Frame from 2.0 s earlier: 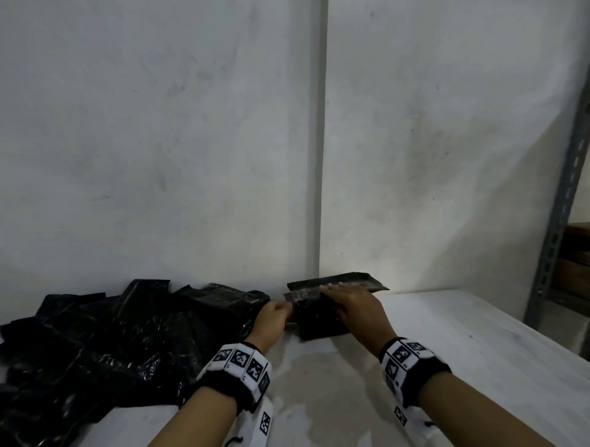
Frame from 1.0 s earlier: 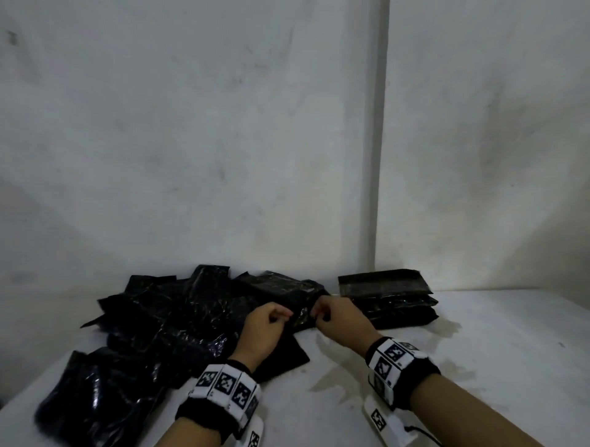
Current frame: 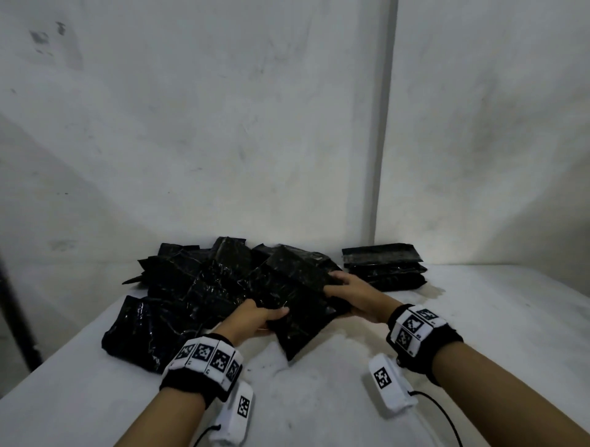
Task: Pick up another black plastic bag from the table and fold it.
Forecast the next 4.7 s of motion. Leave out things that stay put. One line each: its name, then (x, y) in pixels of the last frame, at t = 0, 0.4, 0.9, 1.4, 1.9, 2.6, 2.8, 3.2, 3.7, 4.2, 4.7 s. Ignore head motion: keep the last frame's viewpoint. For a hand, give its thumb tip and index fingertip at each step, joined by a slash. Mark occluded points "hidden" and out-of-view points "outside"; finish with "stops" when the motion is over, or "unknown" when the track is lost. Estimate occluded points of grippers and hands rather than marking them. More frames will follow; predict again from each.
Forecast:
black plastic bag: (295, 300) (348, 308) (390, 420) (388, 411) (385, 404) (382, 394) (383, 390) (382, 389) (384, 388) (389, 374) (391, 374)
left hand: (289, 311)/(284, 308) (333, 295)/(272, 253) (354, 332)/(347, 340) (328, 334)/(328, 330) (330, 338)/(325, 335) (322, 326)/(319, 329) (322, 327)/(323, 330) (322, 326)/(320, 328) (328, 334)/(330, 334) (332, 334)/(338, 338) (333, 332)/(326, 335)
right hand: (322, 292)/(317, 285) (378, 272)/(376, 281) (406, 337)/(403, 363) (421, 344)/(417, 344) (425, 343)/(419, 342) (424, 335)/(417, 334) (423, 331)/(415, 331) (423, 326)/(419, 328) (426, 332)/(416, 329) (427, 331)/(420, 332) (429, 331)/(432, 337)

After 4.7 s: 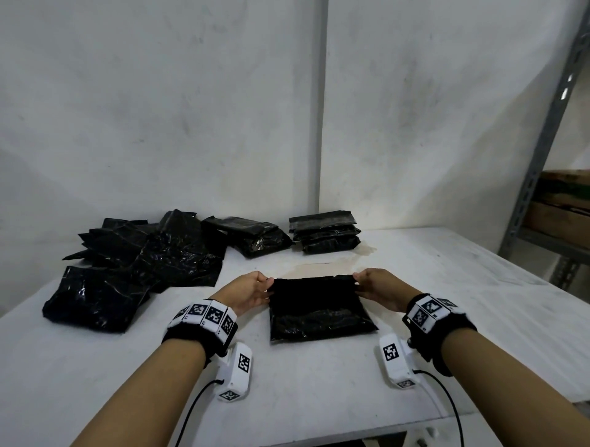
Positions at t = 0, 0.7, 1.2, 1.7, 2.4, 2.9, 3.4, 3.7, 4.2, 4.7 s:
black plastic bag: (318, 308) (318, 307) (320, 315) (323, 321) stops
left hand: (273, 281)/(266, 283) (275, 276)/(269, 282) (275, 274)/(274, 286) (276, 308)/(277, 309) (275, 316)/(274, 317) (278, 324)/(271, 321) (289, 308)/(290, 291) (298, 336)/(307, 318) (294, 341)/(319, 315) (292, 341)/(319, 316)
right hand: (354, 276)/(355, 279) (356, 272)/(354, 275) (356, 271)/(354, 283) (364, 303)/(358, 296) (366, 311)/(365, 308) (365, 314)/(366, 312) (362, 311)/(361, 310) (364, 313)/(363, 312) (350, 289)/(363, 301) (355, 293)/(371, 293)

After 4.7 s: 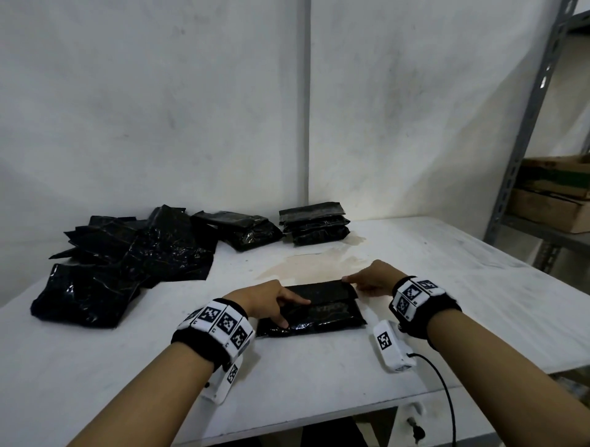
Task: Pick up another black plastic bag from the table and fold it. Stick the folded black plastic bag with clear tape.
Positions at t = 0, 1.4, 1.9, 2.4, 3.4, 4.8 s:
black plastic bag: (311, 308) (320, 312) (369, 320) (411, 327) (413, 327) (416, 329)
left hand: (283, 329)/(309, 304) (313, 332)/(318, 302) (367, 338)/(364, 311) (404, 349)/(408, 318) (400, 341)/(404, 321) (401, 346)/(401, 324)
right hand: (344, 281)/(359, 280) (328, 303)/(322, 299) (382, 312)/(375, 307) (531, 306)/(552, 323) (546, 359)/(587, 384) (532, 360)/(533, 361)

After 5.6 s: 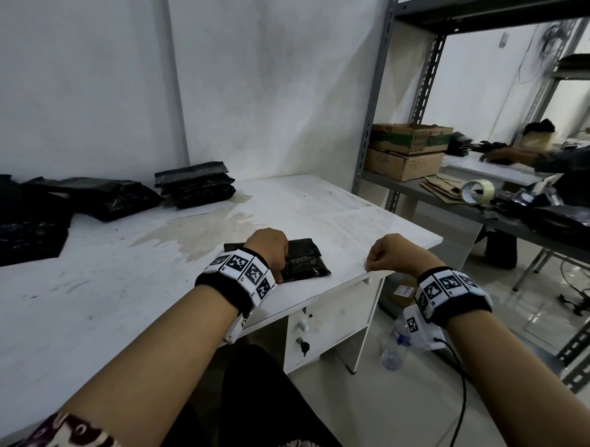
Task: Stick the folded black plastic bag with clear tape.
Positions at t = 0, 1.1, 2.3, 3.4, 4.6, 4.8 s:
strip of clear tape: hidden hidden hidden (334, 176) (313, 126) (313, 149)
right hand: (369, 269)/(370, 269) (371, 260)/(361, 243) (361, 196)/(341, 197) (345, 157)/(330, 155) (322, 93)/(307, 87) (306, 113)/(295, 109)

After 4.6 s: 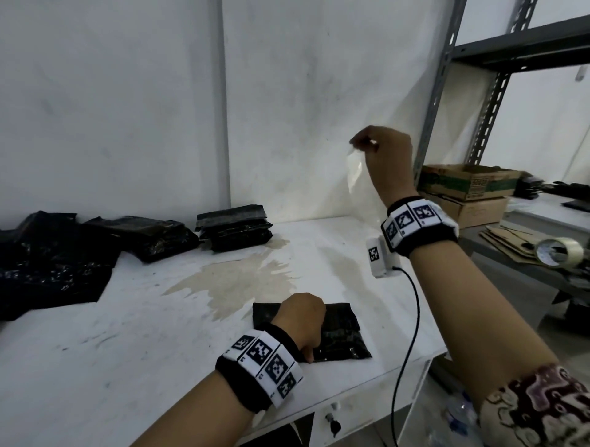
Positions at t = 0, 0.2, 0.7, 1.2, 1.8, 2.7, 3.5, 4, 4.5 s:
black plastic bag: (325, 332) (321, 332) (317, 334) (315, 333) (308, 333) stops
strip of clear tape: (358, 184) (356, 210) (327, 231) (317, 243) (305, 237) (272, 224) (292, 241) (298, 276) (305, 311)
left hand: (306, 353)/(310, 328) (314, 358)/(314, 325) (307, 327)/(314, 321) (292, 303)/(304, 311) (282, 264)/(299, 297) (218, 223)/(219, 222) (236, 230)/(238, 234) (246, 281)/(244, 282) (249, 310)/(241, 307)
right hand: (369, 151)/(353, 145) (350, 172)/(339, 168) (344, 193)/(334, 189) (334, 186)/(325, 180) (326, 179)/(317, 173) (332, 236)/(331, 227) (345, 247)/(346, 245) (354, 271)/(355, 275) (363, 298)/(366, 304)

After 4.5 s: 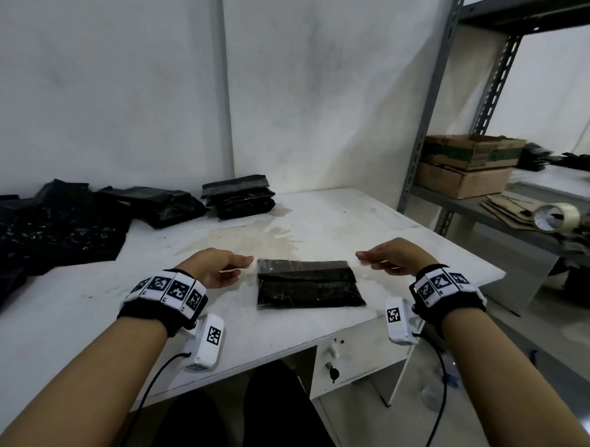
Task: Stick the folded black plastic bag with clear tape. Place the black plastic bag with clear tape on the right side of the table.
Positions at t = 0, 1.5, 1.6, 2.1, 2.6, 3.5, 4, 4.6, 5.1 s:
black plastic bag: (308, 284) (308, 284) (308, 284) (308, 284) (307, 283) (295, 240) (290, 228) (290, 221) (281, 221)
strip of clear tape: (305, 265) (305, 274) (305, 274) (305, 278) (306, 276) (295, 237) (286, 225) (286, 219) (282, 216)
left hand: (254, 264)/(246, 262) (255, 276)/(245, 276) (256, 277)/(246, 277) (253, 282)/(248, 281) (267, 276)/(251, 278) (254, 246)/(240, 236) (245, 230)/(234, 222) (223, 214)/(225, 216) (236, 220)/(238, 220)
right hand: (359, 253)/(362, 260) (358, 270)/(364, 277) (358, 271)/(364, 277) (355, 278)/(368, 282) (342, 272)/(373, 276) (336, 229)/(334, 234) (315, 227)/(312, 222) (313, 223)/(316, 217) (304, 221)/(305, 214)

